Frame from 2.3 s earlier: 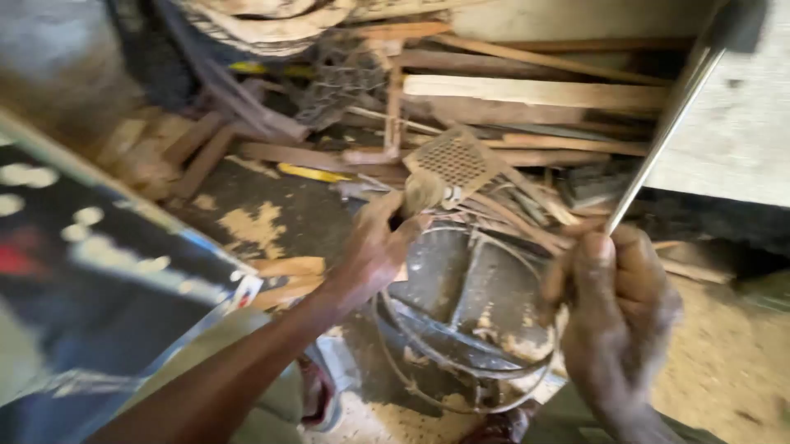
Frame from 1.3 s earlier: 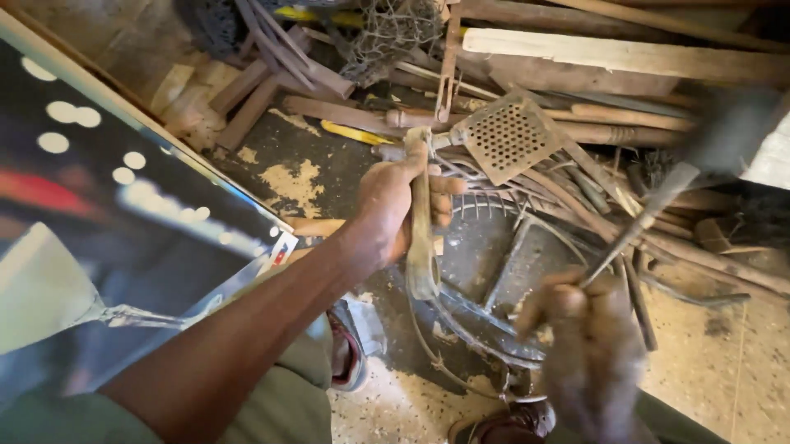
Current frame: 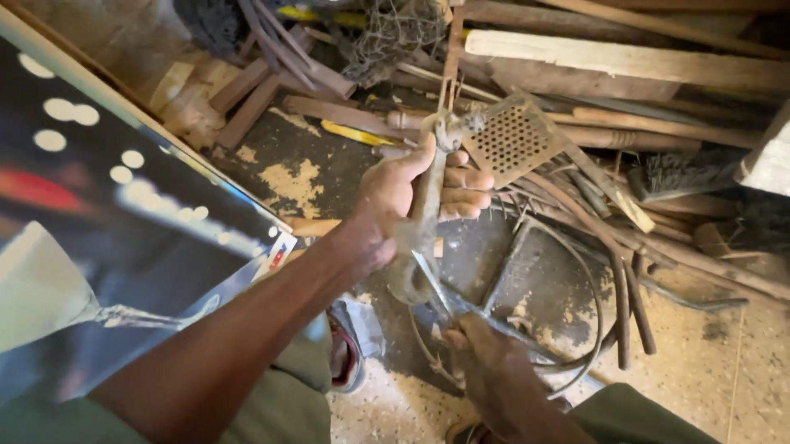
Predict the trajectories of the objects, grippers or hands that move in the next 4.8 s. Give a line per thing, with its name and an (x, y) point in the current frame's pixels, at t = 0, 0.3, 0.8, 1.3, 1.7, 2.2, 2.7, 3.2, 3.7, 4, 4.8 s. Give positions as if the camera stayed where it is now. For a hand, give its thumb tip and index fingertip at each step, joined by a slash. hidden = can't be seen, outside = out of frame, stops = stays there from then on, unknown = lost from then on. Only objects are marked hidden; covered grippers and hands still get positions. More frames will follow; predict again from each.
flathead screwdriver with dark handle: (430, 279) (427, 284) (644, 255) (572, 365) (519, 389) (542, 375) (560, 360) (555, 368) (552, 362) (563, 357) (566, 343)
metal steering arm with ball joint: (427, 207) (429, 212) (428, 210) (421, 223) (423, 226) (430, 219) (437, 212) (447, 215) (442, 223) (441, 230) (443, 232)
left hand: (428, 137)/(469, 165) (439, 148)/(474, 170) (428, 129)/(467, 162) (422, 126)/(435, 166) (408, 121)/(436, 169) (416, 117)/(431, 156) (409, 112)/(438, 153) (418, 116)/(451, 163) (424, 121)/(443, 157) (428, 126)/(442, 160) (427, 130)/(432, 170)
right hand: (456, 335)/(443, 342) (447, 339)/(440, 351) (529, 297)/(511, 292) (505, 308)/(468, 310) (466, 328)/(446, 307) (482, 299)/(462, 284) (490, 281)/(476, 291) (485, 294)/(479, 295) (480, 299)/(465, 303) (484, 305)/(460, 315) (497, 292)/(475, 316)

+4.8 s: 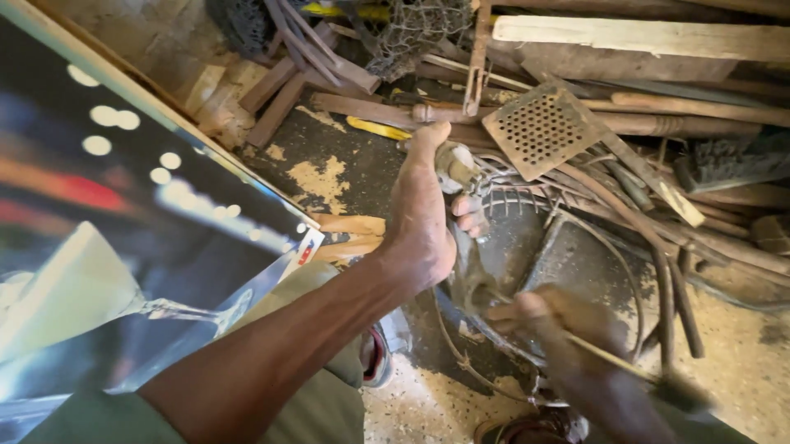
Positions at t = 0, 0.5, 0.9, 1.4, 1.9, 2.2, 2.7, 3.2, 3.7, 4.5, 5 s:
flathead screwdriver with dark handle: (599, 353) (593, 367) (600, 356) (520, 397) (489, 322) (495, 308) (483, 322) (494, 314) (483, 323) (547, 313) (594, 247)
metal steering arm with ball joint: (464, 234) (467, 238) (463, 237) (453, 241) (452, 230) (459, 235) (454, 236) (457, 240) (453, 236) (439, 221) (444, 224)
left hand: (447, 128)/(453, 170) (450, 131)/(459, 171) (450, 131)/(464, 165) (439, 125)/(453, 166) (437, 126)/(451, 161) (441, 130)/(461, 175) (441, 128)/(455, 160) (449, 133)/(456, 172) (443, 131)/(450, 172) (433, 120)/(450, 170) (443, 124)/(468, 173)
right hand: (523, 297)/(499, 320) (513, 312)/(494, 335) (515, 302)/(494, 321) (495, 387)/(442, 339) (493, 336)/(485, 281) (507, 320)/(494, 291) (499, 341)/(479, 316) (512, 332)/(487, 316) (502, 343)/(479, 332) (590, 339)/(567, 324) (664, 296)/(645, 271)

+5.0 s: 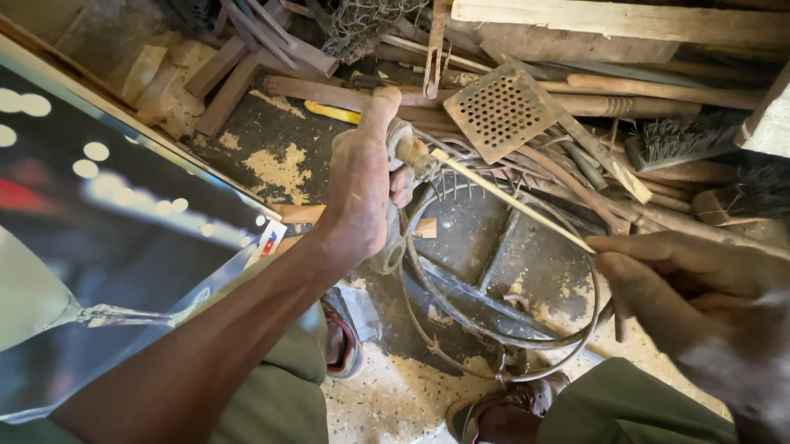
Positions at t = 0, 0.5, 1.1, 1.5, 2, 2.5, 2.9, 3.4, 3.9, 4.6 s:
flathead screwdriver with dark handle: (543, 220) (744, 238) (655, 180) (468, 244) (475, 265) (489, 251) (496, 233) (494, 230) (473, 241) (638, 192)
metal steering arm with ball joint: (397, 203) (409, 193) (425, 216) (430, 230) (422, 235) (433, 257) (431, 250) (430, 246) (419, 227) (425, 200)
left hand: (390, 97)/(420, 149) (396, 99)/(392, 163) (405, 131)/(418, 195) (406, 135)/(439, 193) (415, 132)/(422, 174) (447, 182)/(456, 208) (440, 196)/(454, 198) (440, 197)/(463, 198) (423, 195)/(446, 175) (444, 171)/(436, 162)
right hand: (607, 262)/(590, 240) (697, 304)/(676, 322) (578, 290)/(547, 253) (476, 298)/(454, 279) (466, 289)/(441, 284) (494, 280)/(460, 286) (512, 269)/(499, 286) (499, 270)/(491, 281) (486, 290)/(465, 320) (579, 269)/(555, 278)

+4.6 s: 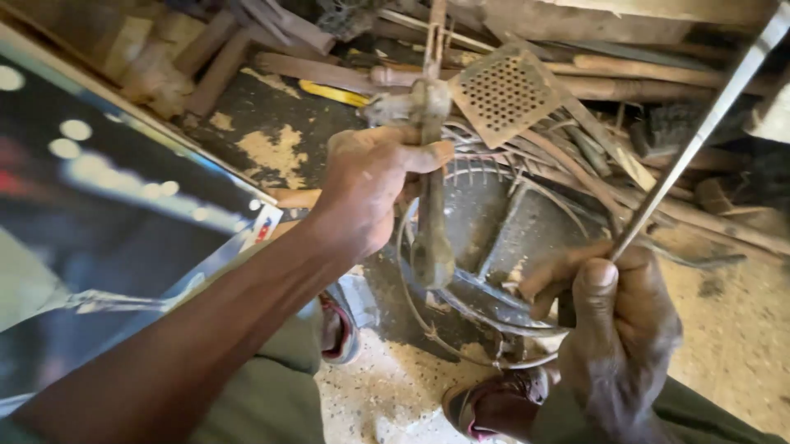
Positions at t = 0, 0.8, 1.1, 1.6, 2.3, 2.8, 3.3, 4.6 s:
flathead screwdriver with dark handle: (667, 183) (466, 251) (484, 248) (513, 224) (468, 256) (472, 276) (469, 282) (473, 248)
metal steering arm with ball joint: (432, 187) (419, 217) (458, 225) (439, 186) (405, 101) (441, 142) (439, 139) (444, 206)
left hand: (453, 157)/(444, 147) (425, 155)/(430, 156) (466, 186)/(468, 192) (451, 156)/(455, 164) (427, 109)/(427, 103) (441, 165)/(435, 126) (448, 160)/(443, 151) (448, 246)/(465, 237)
right hand: (599, 265)/(569, 273) (462, 289)/(448, 281) (466, 295)/(450, 312) (519, 258)/(481, 281) (510, 296)/(492, 260) (489, 304)/(478, 333) (490, 309)/(462, 307) (461, 295)/(460, 266)

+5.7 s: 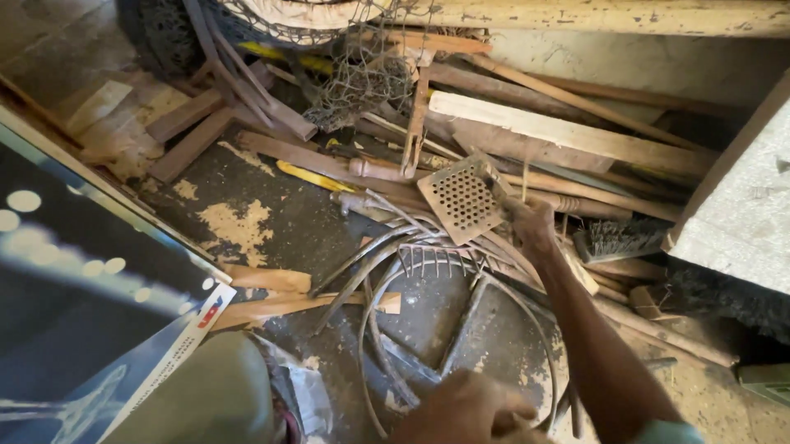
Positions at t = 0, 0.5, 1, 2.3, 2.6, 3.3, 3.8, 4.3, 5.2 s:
flathead screwdriver with dark handle: (525, 191) (563, 208) (484, 263) hidden hidden (415, 296) (455, 311) (448, 338) (508, 285)
metal steering arm with ball joint: (504, 191) (522, 215) stops
rusty metal rake head: (442, 250) (442, 250) (442, 250) (496, 270) (548, 299) (400, 305) (372, 330) (377, 331) (429, 290)
right hand: (504, 198)/(500, 208) (545, 215)/(555, 229) (483, 288)/(487, 283) (478, 283)/(479, 292) (533, 297)/(540, 286) (393, 321)/(398, 308) (454, 344)/(454, 336) (450, 358)/(455, 361) (492, 311)/(490, 316)

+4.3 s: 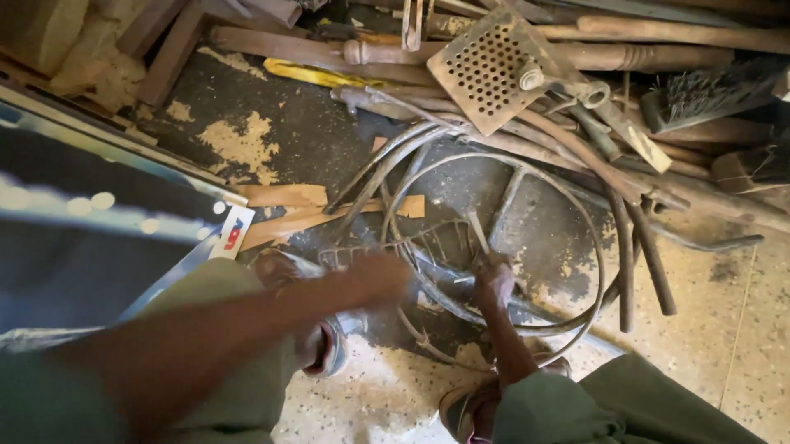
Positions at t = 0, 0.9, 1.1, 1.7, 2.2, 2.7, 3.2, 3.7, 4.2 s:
flathead screwdriver with dark handle: (481, 241) (544, 179) (650, 24) (581, 140) (496, 204) (475, 249) (563, 194) (533, 216) (540, 250)
rusty metal rake head: (401, 242) (438, 195) (429, 140) (489, 241) (462, 230) (467, 219) (458, 218) stops
left hand: (404, 296)/(392, 299) (409, 203)/(403, 207) (413, 176)/(404, 161) (478, 283)/(487, 275) (454, 258)/(474, 244) (445, 218)/(443, 260) (446, 211)/(445, 260) (445, 211)/(454, 257) (448, 215)/(460, 284)
right hand: (484, 261)/(490, 263) (523, 212)/(522, 217) (598, 64)/(574, 113) (534, 227)/(539, 232) (498, 262)/(499, 254) (478, 307)/(464, 315) (528, 251)/(515, 236) (536, 238)/(543, 243) (531, 246)/(520, 251)

